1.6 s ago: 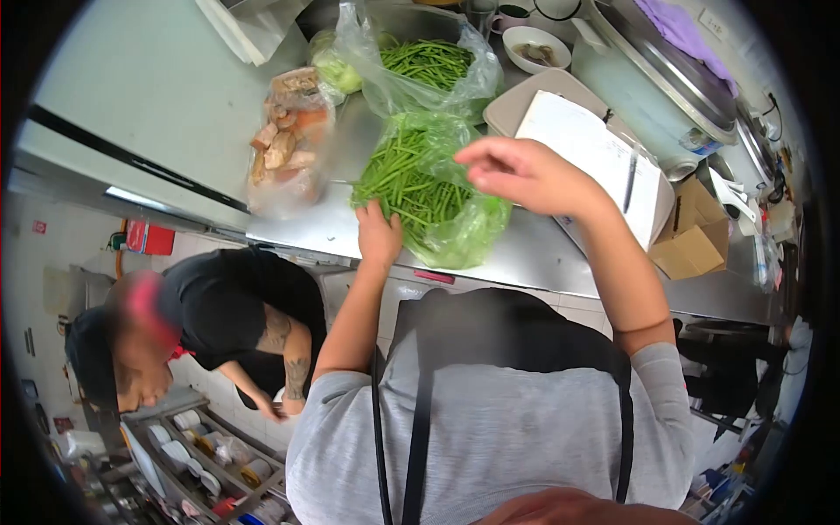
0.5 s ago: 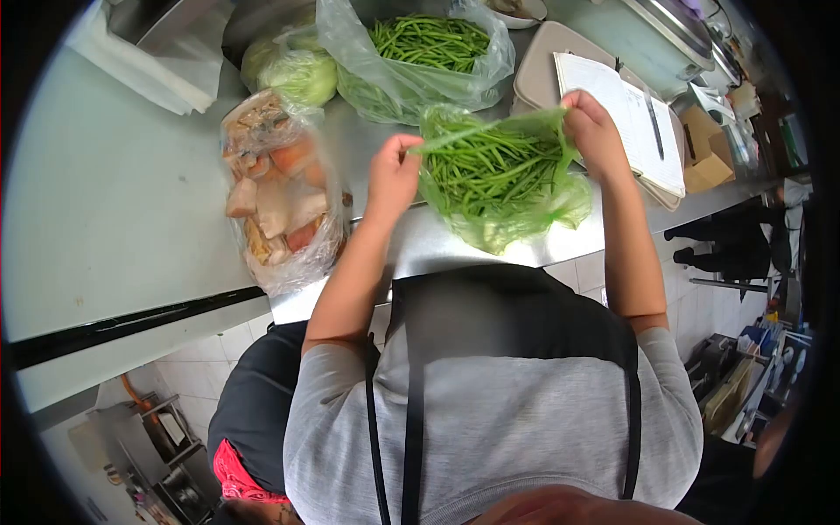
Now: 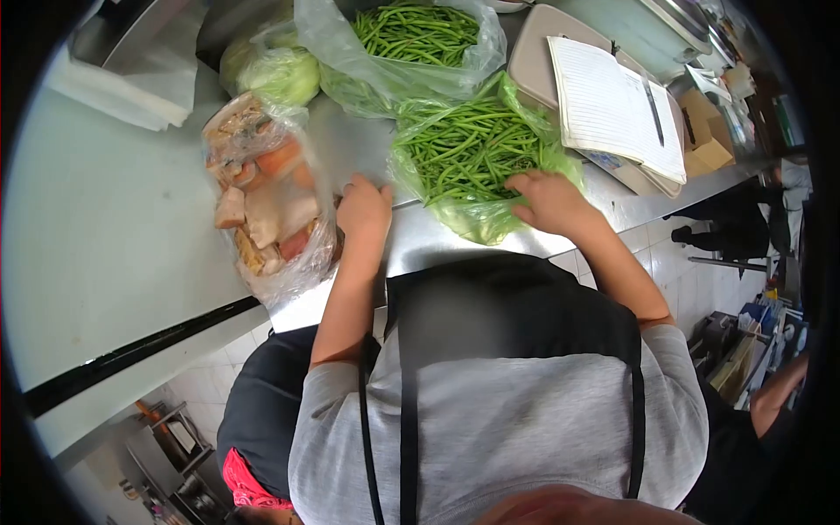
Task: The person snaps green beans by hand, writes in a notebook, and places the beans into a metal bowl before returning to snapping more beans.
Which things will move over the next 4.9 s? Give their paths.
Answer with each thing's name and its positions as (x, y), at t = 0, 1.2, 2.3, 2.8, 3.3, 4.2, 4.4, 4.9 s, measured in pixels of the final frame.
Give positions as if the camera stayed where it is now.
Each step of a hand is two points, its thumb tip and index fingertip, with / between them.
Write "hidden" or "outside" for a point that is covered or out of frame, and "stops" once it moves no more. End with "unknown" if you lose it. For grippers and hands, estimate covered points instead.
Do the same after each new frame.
green plastic bag of green beans: (479, 160) (506, 175) stops
handful of green beans: hidden (514, 124) (473, 126) (494, 121) (514, 115) (468, 123) (475, 163) (460, 126)
left hand: (384, 184)/(362, 188) (513, 131)/(515, 139) (461, 132)/(470, 129) (486, 121)/(490, 126) (502, 113)/(508, 114) (483, 120)/(488, 131) (485, 118)/(490, 133) (461, 91)/(468, 104)
right hand: (519, 210)/(514, 191) (524, 122)/(525, 129) (478, 125)/(471, 119) (517, 120)/(518, 125) (546, 121)/(542, 142) (535, 125)/(536, 120) (527, 128)/(530, 122) (556, 129)/(553, 140)

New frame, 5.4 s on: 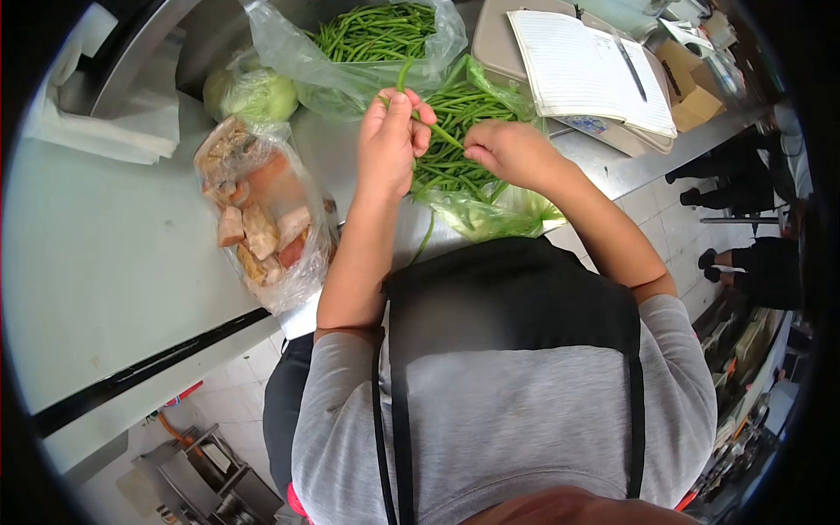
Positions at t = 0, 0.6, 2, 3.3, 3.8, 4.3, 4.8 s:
handful of green beans: (420, 118) (372, 174) (433, 144) (461, 198) (464, 182) (473, 165) (437, 121)
left hand: (400, 91)/(412, 99) (394, 164)/(394, 172) (431, 131)/(433, 123) (474, 205)/(460, 203) (462, 197)/(450, 189) (475, 182)/(460, 173) (453, 103)/(451, 106)
right hand: (471, 151)/(475, 144) (476, 117)/(482, 120) (466, 157)/(464, 167) (504, 160)/(508, 161) (490, 185)/(496, 179) (493, 147)/(500, 163) (484, 151)/(490, 157)

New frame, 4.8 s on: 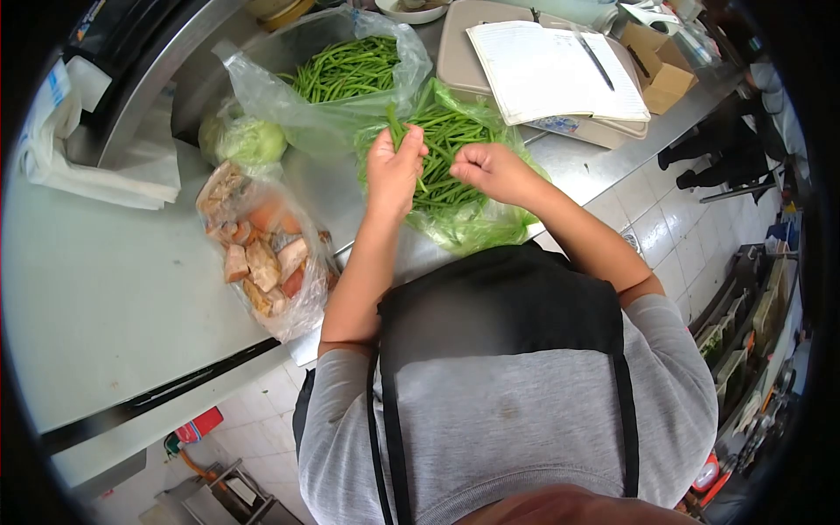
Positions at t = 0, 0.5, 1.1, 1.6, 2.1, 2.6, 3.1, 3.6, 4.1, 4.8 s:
handful of green beans: (404, 147) (364, 161) (422, 127) (418, 140) (386, 138) (417, 145) (441, 138) (419, 165) (434, 164) (364, 116)
left hand: (415, 128)/(415, 131) (352, 137)/(355, 139) (439, 133)/(435, 128) (429, 143)/(428, 140) (377, 112)/(385, 116) (435, 147)/(431, 148) (454, 152)/(452, 150) (426, 133)/(429, 136) (433, 132)/(437, 133) (367, 89)/(369, 90)
right hand: (453, 168)/(461, 173) (430, 179)/(428, 174) (428, 103)/(432, 104) (454, 118)/(458, 114) (445, 155)/(450, 158) (482, 169)/(478, 167) (471, 144)/(475, 142) (466, 149)/(465, 148) (446, 181)/(450, 185) (448, 175)/(453, 169)

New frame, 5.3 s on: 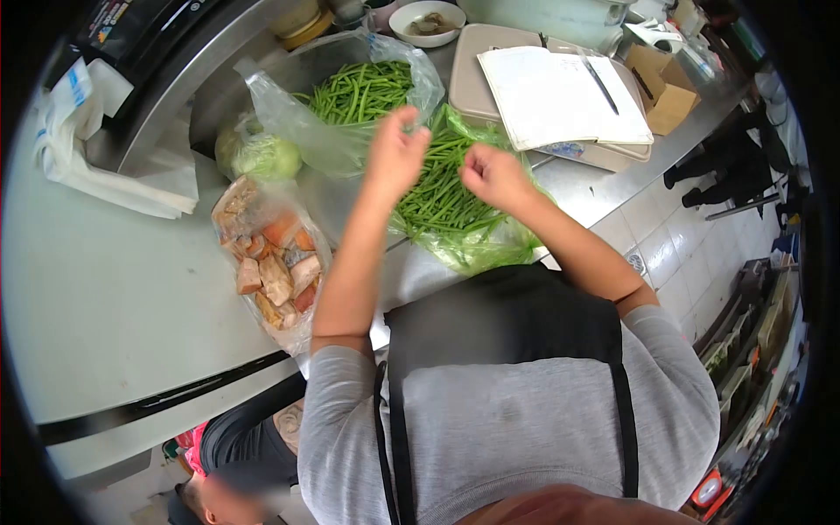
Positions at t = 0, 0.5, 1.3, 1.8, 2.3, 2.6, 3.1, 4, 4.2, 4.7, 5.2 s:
handful of green beans: hidden (469, 162) (439, 178) (421, 176) (449, 172) (434, 166) (384, 164) (400, 170) (393, 174) (425, 158) (395, 158)
left hand: (424, 132)/(413, 113) (465, 173)/(469, 183) (411, 146)/(426, 166) (439, 172)/(440, 177) (461, 171)/(468, 173) (437, 154)/(447, 154) (379, 146)/(390, 144) (414, 162)/(417, 168) (400, 160)/(404, 164) (442, 156)/(437, 148) (399, 143)/(409, 144)
right hand: (464, 174)/(470, 169) (470, 144)/(475, 154) (456, 191)/(467, 200) (464, 199)/(467, 193) (481, 150)/(482, 166) (467, 182)/(475, 186) (472, 173)/(475, 177) (467, 160)/(460, 155) (449, 172)/(443, 166) (434, 143)/(438, 140) (447, 172)/(448, 171)

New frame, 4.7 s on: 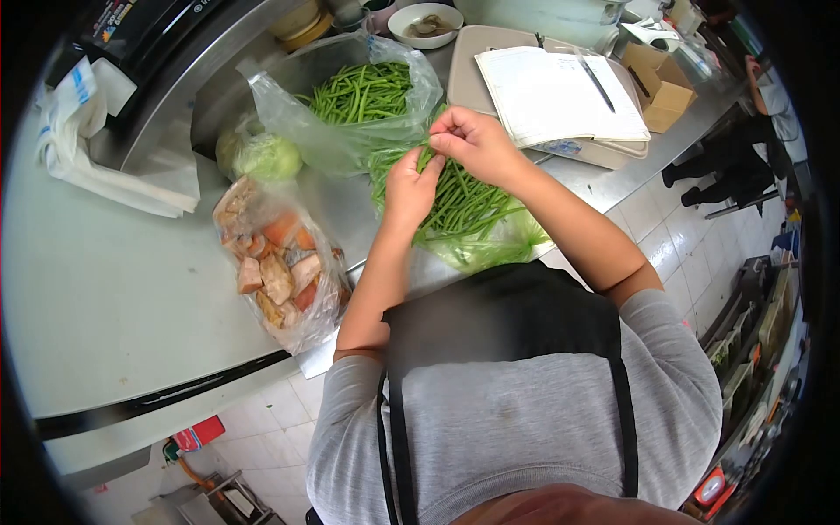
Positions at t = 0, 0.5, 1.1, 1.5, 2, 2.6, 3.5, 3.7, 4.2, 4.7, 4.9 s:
handful of green beans: (424, 156) (394, 156) (405, 154) (375, 167) (400, 153) (390, 163) (408, 151) (391, 161) (401, 147) (401, 161) (407, 167)
left hand: (440, 154)/(435, 146) (397, 141)/(407, 143) (401, 145)/(409, 145) (370, 146)/(376, 149) (409, 147)/(410, 139) (365, 141)/(375, 136) (421, 149)/(419, 158) (406, 152)/(404, 154) (404, 144)/(405, 137) (388, 137)/(394, 133) (398, 141)/(406, 139)
right hand: (433, 140)/(436, 138) (445, 170)/(446, 169) (451, 159)/(458, 161) (444, 175)/(440, 167) (428, 158)/(426, 149) (443, 160)/(442, 164) (421, 144)/(424, 146) (437, 162)/(436, 154) (440, 130)/(438, 136) (441, 162)/(442, 170) (447, 145)/(448, 155)

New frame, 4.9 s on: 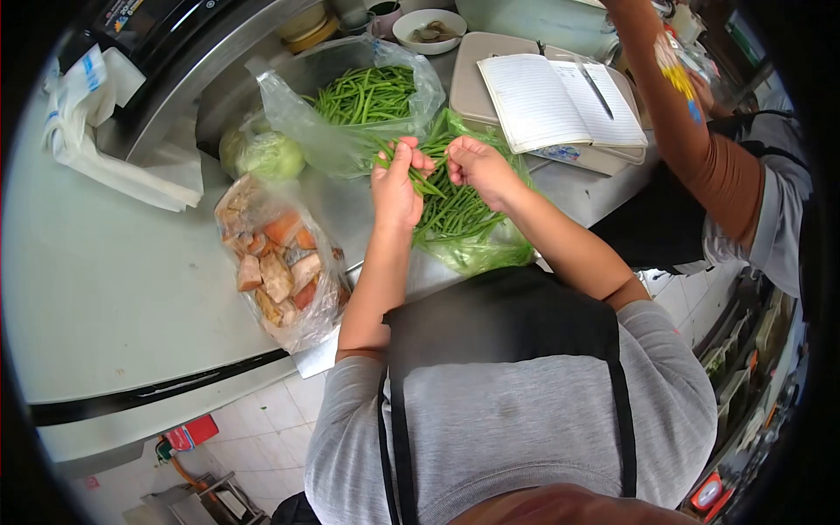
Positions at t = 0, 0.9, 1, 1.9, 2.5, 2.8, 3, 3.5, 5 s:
single green bean: hidden hidden hidden hidden (440, 147) (450, 145) (463, 148) (430, 161) (484, 133)
small open cardboard box: (654, 92) (654, 92) (654, 92) (654, 92) (654, 92) (654, 92) (654, 92) (654, 92) (693, 99)
left hand: (402, 142)/(409, 140) (433, 149)/(442, 155) (410, 114)/(421, 118) (395, 148)/(400, 141) (437, 150)/(445, 148) (452, 149)/(461, 144) (464, 153)/(470, 157) (436, 160)/(442, 168) (487, 129)/(489, 140)
right hand: (449, 147)/(449, 157) (437, 134)/(439, 132) (445, 124)/(443, 122) (464, 160)/(465, 152) (457, 153)/(458, 145) (460, 152)/(451, 140) (475, 138)/(469, 135) (628, 65)/(629, 53) (675, 116)/(673, 116)

